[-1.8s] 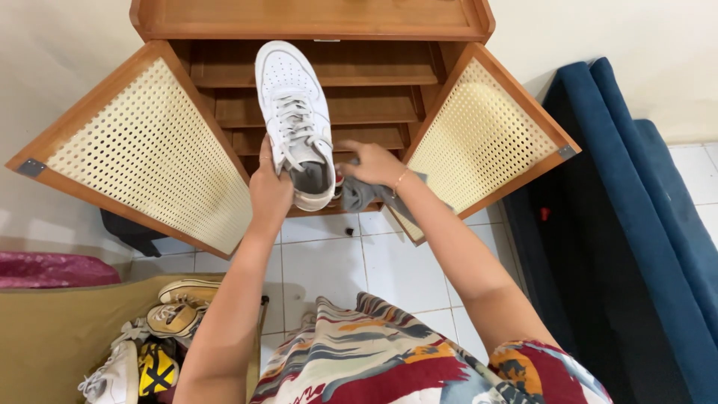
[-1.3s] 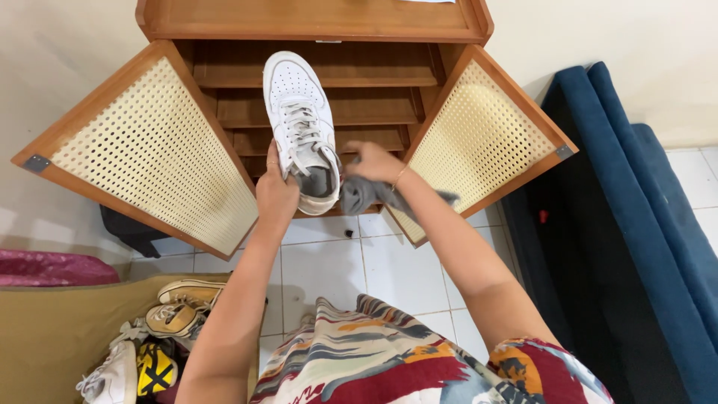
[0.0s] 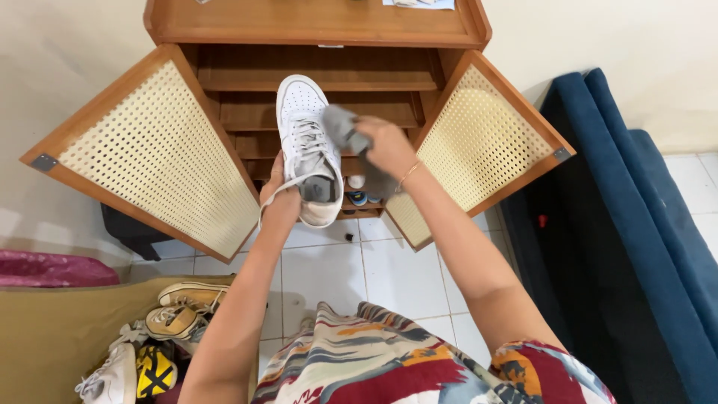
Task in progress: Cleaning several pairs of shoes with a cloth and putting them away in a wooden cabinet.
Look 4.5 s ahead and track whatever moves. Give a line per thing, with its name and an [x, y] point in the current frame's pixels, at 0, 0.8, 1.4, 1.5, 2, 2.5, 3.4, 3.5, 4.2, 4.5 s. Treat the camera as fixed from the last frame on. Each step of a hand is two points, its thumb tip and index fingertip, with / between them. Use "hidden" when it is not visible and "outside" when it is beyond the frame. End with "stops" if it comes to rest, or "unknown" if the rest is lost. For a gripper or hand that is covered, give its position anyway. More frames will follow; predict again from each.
white leather sneaker with perforated toe: [310, 149] [298, 128] [332, 157] [338, 169] [354, 186] [365, 186] [370, 202] [370, 202] [376, 205] [375, 192]
gray cleaning cloth: [352, 137] [342, 200] [357, 226] [365, 232] [386, 248] [386, 252] [383, 238] [384, 237] [389, 241] [384, 218]
left hand: [288, 174]/[279, 147] [283, 156]/[269, 131] [316, 184]/[311, 164] [325, 191]/[320, 171] [343, 206]/[339, 194] [358, 217]/[351, 206] [355, 230]/[351, 211] [355, 229]/[352, 211] [362, 230]/[359, 214] [362, 208]/[360, 191]
right hand: [368, 145]/[355, 128] [331, 169]/[341, 146] [351, 186]/[368, 188] [358, 192]/[372, 197] [376, 223]/[365, 199] [380, 232]/[376, 220] [388, 220]/[389, 214] [383, 219]/[384, 214] [385, 222]/[389, 218] [383, 201]/[388, 200]

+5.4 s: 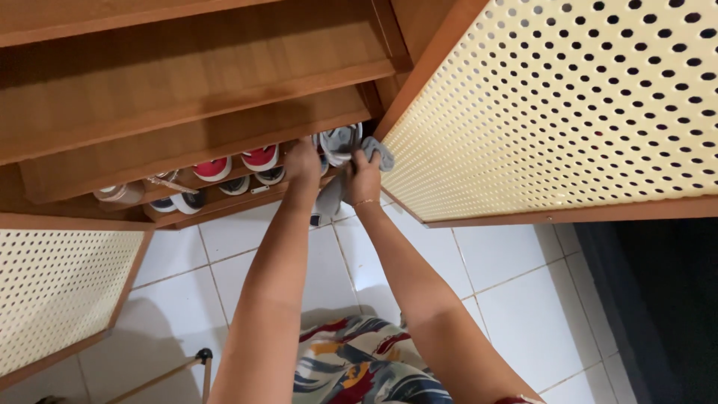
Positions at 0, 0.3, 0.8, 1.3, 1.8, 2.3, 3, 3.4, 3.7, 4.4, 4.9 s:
white leather sneaker with perforated toe: [340, 144] [342, 149] [349, 156] stops
gray cleaning cloth: [340, 189] [341, 191] [341, 179] [331, 156] [323, 162] [302, 195] [88, 402] outside outside outside outside
left hand: [307, 139]/[307, 137] [293, 134]/[288, 125] [302, 148]/[285, 137] [306, 150]/[294, 140] [310, 181]/[298, 163] [284, 179]/[257, 158] outside outside outside outside outside
right hand: [347, 163]/[352, 150] [351, 165]/[356, 157] [352, 168]/[364, 152] [341, 143]/[345, 125] [339, 160]/[350, 131] [325, 189]/[354, 132] [80, 395]/[67, 372] outside outside outside outside

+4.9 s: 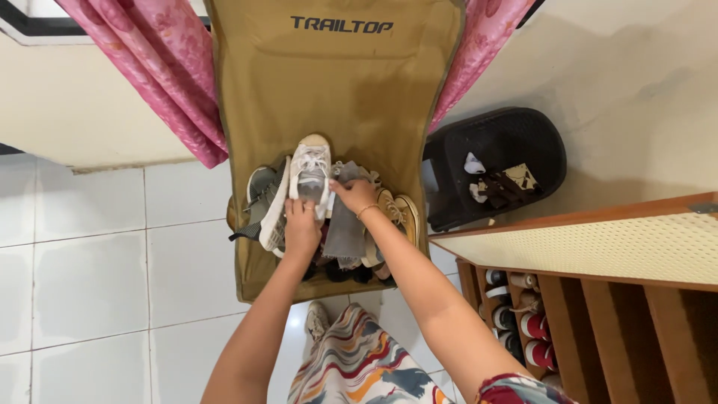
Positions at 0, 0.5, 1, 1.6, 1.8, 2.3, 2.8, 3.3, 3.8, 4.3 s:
gray cleaning cloth: [347, 219] [367, 231] [439, 164] [502, 189] [591, 201] [713, 271] outside outside [707, 363] [685, 365]
white sneaker with cream toe cap: [310, 177] [338, 175] [359, 175] [436, 198] [479, 203] [611, 272] [646, 336] [686, 349] [705, 300] outside
left hand: [316, 222]/[315, 203] [331, 197]/[292, 175] [333, 200]/[320, 170] [395, 214]/[394, 188] [433, 216]/[432, 190] [548, 254]/[566, 233] [584, 295]/[632, 286] [612, 292]/[666, 296] [637, 263]/[667, 250] [664, 257]/[677, 245]
right hand: [330, 183]/[342, 192] [355, 194]/[363, 198] [437, 165]/[453, 127] [507, 206]/[501, 187] [604, 211]/[616, 183] [690, 312]/[703, 279] outside outside [705, 387]/outside [691, 385]/outside

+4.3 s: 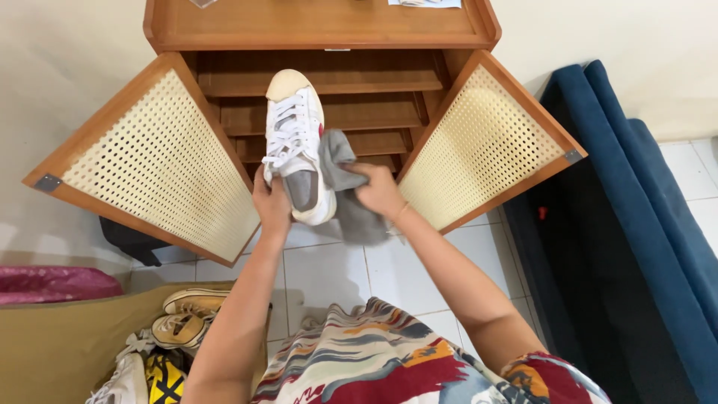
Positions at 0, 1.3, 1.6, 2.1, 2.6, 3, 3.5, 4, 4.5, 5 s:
gray cleaning cloth: [349, 185] [362, 171] [370, 168] [376, 165] [348, 133] [399, 153] [369, 155] [368, 164] [351, 164] [341, 156]
white sneaker with cream toe cap: [296, 146] [320, 153] [330, 167] [333, 165] [335, 177] [331, 167] [316, 151] [306, 136] [298, 137] [301, 142]
left hand: [276, 174]/[272, 161] [299, 168]/[300, 160] [314, 167]/[304, 160] [353, 168]/[351, 160] [310, 131]/[328, 145] [294, 119]/[325, 125] [271, 130]/[285, 122] [255, 135]/[268, 123] [258, 139]/[269, 126] [274, 136]/[286, 130]
right hand: [362, 186]/[342, 164] [343, 153]/[352, 131] [341, 145]/[352, 142] [352, 140]/[351, 129] [357, 148]/[340, 124] [397, 142]/[387, 118] [379, 169]/[369, 141] [378, 190]/[367, 177] [363, 185]/[347, 166] [339, 190]/[333, 169]

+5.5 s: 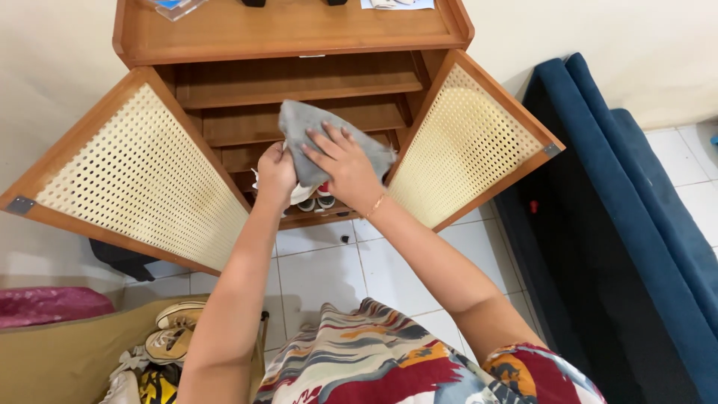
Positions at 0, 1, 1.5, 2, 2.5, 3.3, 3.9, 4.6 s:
gray cleaning cloth: [328, 140] [352, 202] [315, 151] [325, 117] [338, 105] [319, 183] [348, 210] [340, 251]
white sneaker with cream toe cap: [298, 189] [303, 137] [314, 163] [315, 182] [314, 179] [293, 164] [263, 157] [283, 199]
left hand: [291, 145]/[297, 143] [298, 159]/[267, 146] [292, 182]/[281, 160] [294, 188]/[287, 165] [286, 191]/[281, 167] [274, 188]/[265, 166] [244, 184]/[236, 171] [290, 231]/[276, 225]
right hand: [334, 167]/[307, 145] [336, 160]/[343, 153] [321, 163]/[305, 139] [326, 140]/[303, 119] [350, 133]/[328, 104] [341, 192]/[324, 180] [343, 178]/[339, 155] [308, 213]/[317, 204]

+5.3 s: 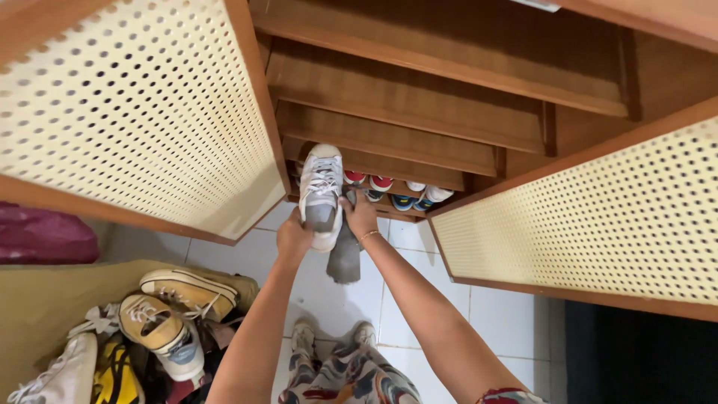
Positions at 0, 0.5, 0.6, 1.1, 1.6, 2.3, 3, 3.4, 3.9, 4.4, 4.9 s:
gray cleaning cloth: [346, 245] [347, 224] [351, 224] [343, 226] [341, 234] [340, 225] [208, 338] outside outside outside outside
white sneaker with cream toe cap: [321, 195] [321, 171] [322, 170] [325, 162] [325, 153] [319, 154] [281, 216] stops
white sneaker with cream toe cap: [62, 376] [62, 376] [62, 376] [62, 376] [62, 376] [62, 376] [62, 376] [62, 376] outside outside outside
left hand: [306, 222]/[302, 206] [311, 187]/[305, 178] [310, 178]/[307, 169] [329, 187]/[320, 166] [331, 168]/[321, 153] [321, 188]/[314, 159] [173, 388]/[139, 383] outside outside outside outside
right hand: [341, 200]/[349, 187] [343, 188]/[351, 173] [342, 191]/[346, 169] [335, 186]/[340, 166] [333, 186]/[338, 160] [344, 192]/[354, 163] [210, 318]/[187, 326] outside outside outside outside

